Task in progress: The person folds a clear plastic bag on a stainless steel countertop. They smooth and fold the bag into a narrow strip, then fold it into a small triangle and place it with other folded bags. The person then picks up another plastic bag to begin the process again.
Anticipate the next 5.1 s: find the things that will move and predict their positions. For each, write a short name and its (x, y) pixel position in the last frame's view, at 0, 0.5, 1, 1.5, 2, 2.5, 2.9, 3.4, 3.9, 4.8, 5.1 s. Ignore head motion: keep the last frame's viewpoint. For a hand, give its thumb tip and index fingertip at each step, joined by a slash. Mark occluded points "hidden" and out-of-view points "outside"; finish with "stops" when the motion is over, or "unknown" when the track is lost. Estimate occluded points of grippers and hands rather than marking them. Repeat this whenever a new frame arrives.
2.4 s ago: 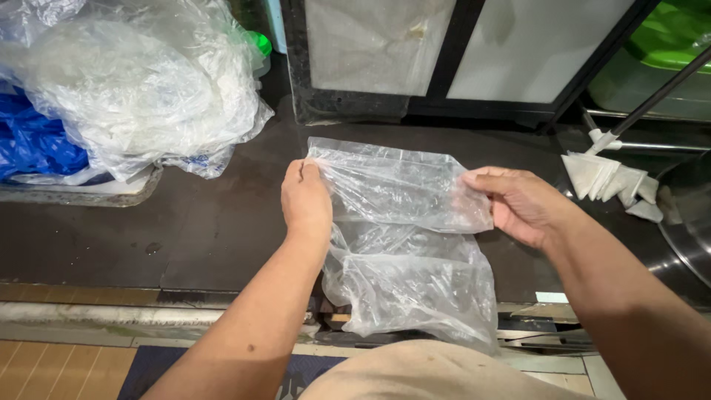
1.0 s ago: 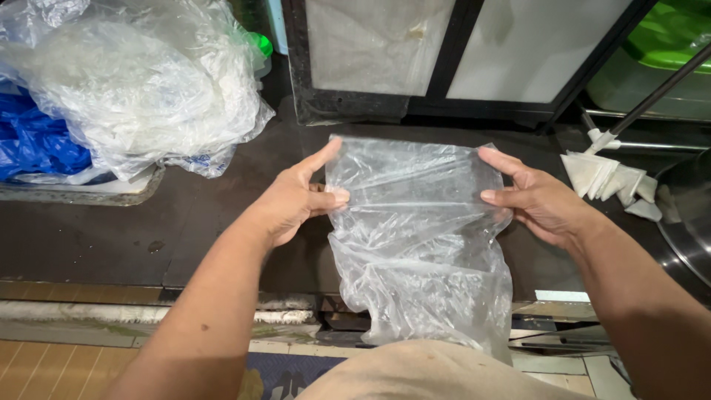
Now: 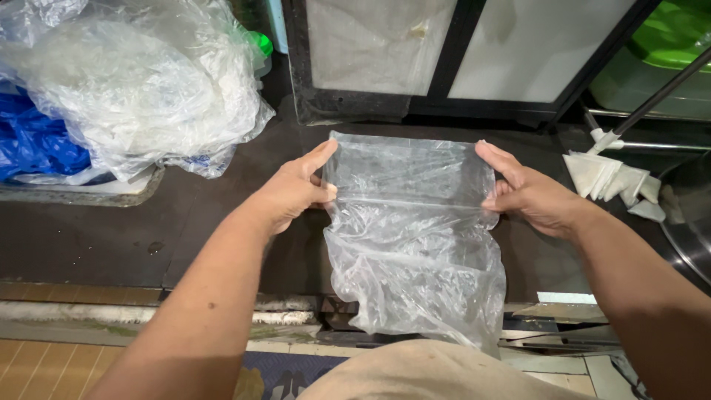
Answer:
clear plastic bag: (413, 236) (415, 228) (422, 220) (415, 215) (414, 222) (414, 212) (413, 203) (413, 199) (412, 192) (409, 180) (406, 174)
left hand: (333, 195)/(334, 148) (331, 181)/(338, 168) (341, 193)/(343, 152) (330, 173)/(342, 161) (328, 181)/(332, 172) (331, 187)/(338, 173) (330, 196)/(336, 158) (336, 203)/(339, 167) (330, 200)/(346, 179) (334, 189)/(345, 181) (346, 198)/(346, 171)
right hand: (491, 207)/(483, 149) (486, 188)/(482, 179) (485, 198)/(476, 156) (486, 208)/(472, 159) (486, 210)/(472, 162) (489, 188)/(478, 177) (494, 214)/(480, 168) (491, 202)/(476, 185) (487, 203)/(482, 183) (488, 206)/(476, 192) (486, 208)/(472, 186)

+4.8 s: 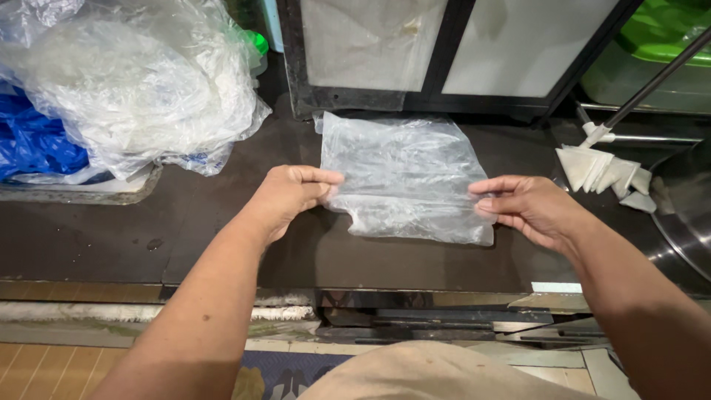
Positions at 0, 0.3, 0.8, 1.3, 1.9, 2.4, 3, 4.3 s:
left hand: (329, 187)/(340, 179) (341, 197)/(341, 170) (336, 190)/(342, 180) (325, 195)/(333, 171) (327, 224)/(327, 176) (324, 196)/(332, 169) (391, 250)/(392, 244) (365, 200)/(344, 166)
right hand: (483, 202)/(471, 188) (481, 204)/(467, 183) (486, 196)/(473, 188) (484, 202)/(466, 185) (486, 216)/(470, 183) (494, 207)/(480, 184) (516, 191)/(502, 182) (421, 204)/(440, 165)

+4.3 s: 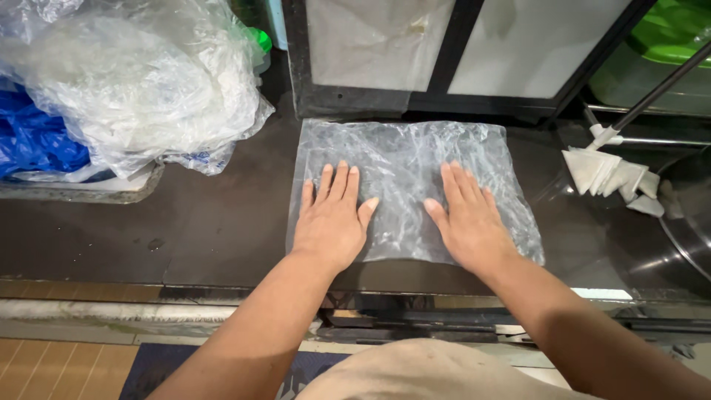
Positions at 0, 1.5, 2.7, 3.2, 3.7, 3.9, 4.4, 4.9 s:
clear plastic bag: (411, 191) (418, 193) (414, 194) (412, 187) (417, 173) (418, 172) (419, 192) (417, 206)
left hand: (374, 201)/(353, 166) (380, 208)/(380, 171) (358, 231)/(346, 212) (353, 262)/(349, 234) (326, 171)/(320, 175) (322, 167)/(317, 174) (307, 181)/(306, 197) (304, 218)/(309, 211)
right hand: (430, 205)/(450, 166) (386, 212)/(395, 173) (483, 230)/(489, 208) (469, 241)/(470, 230) (509, 240)/(506, 202) (529, 213)/(526, 204) (532, 206)/(532, 221) (525, 231)/(539, 204)

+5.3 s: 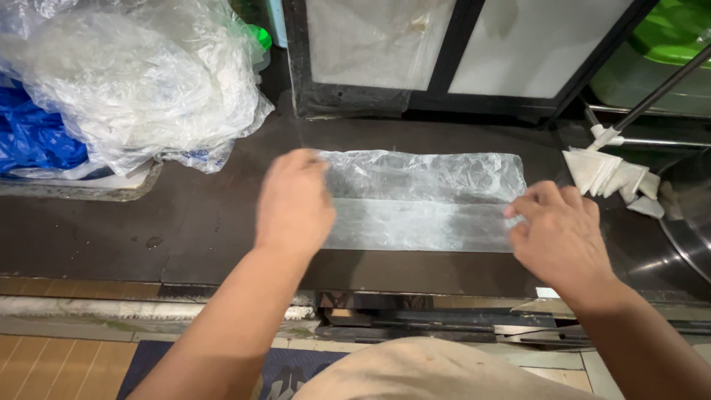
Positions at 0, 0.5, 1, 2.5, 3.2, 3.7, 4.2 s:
left hand: (318, 191)/(325, 171) (352, 187)/(339, 156) (350, 189)/(334, 155) (353, 194)/(341, 159) (313, 218)/(318, 193) (316, 184)/(312, 184) (319, 161)/(306, 168)
right hand: (520, 228)/(511, 215) (458, 193)/(475, 155) (465, 195)/(491, 160) (468, 191)/(473, 159) (509, 219)/(511, 197) (520, 197)/(522, 198) (517, 175)/(520, 190)

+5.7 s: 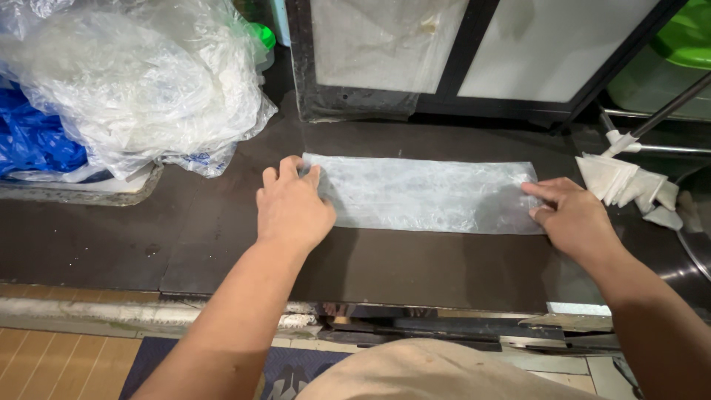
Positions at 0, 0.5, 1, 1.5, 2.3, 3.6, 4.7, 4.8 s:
left hand: (319, 203)/(314, 171) (325, 194)/(327, 150) (356, 196)/(338, 161) (355, 198)/(346, 162) (349, 198)/(338, 159) (415, 205)/(411, 166) (343, 187)/(331, 152) (340, 184)/(324, 149)
right hand: (534, 211)/(524, 188) (533, 212)/(524, 189) (549, 213)/(543, 193) (363, 198)/(365, 159) (420, 203)/(414, 169) (481, 198)/(473, 169) (488, 193)/(499, 160) (490, 193)/(502, 159)

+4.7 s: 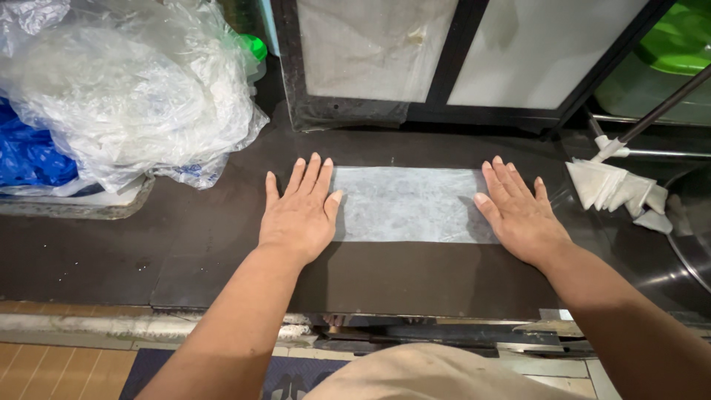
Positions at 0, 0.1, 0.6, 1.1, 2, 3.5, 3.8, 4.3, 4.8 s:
left hand: (336, 195)/(324, 161) (334, 193)/(317, 158) (305, 172)/(289, 141) (208, 149)/(260, 128) (323, 251)/(317, 231) (298, 197)/(294, 193) (302, 183)/(294, 185) (303, 174)/(294, 168) (302, 172)/(298, 169)
right hand: (479, 199)/(489, 166) (480, 198)/(491, 165) (504, 193)/(511, 164) (489, 229)/(487, 214) (480, 253)/(476, 226) (531, 215)/(533, 214) (518, 193)/(524, 197) (511, 179)/(522, 187) (501, 175)/(520, 182)

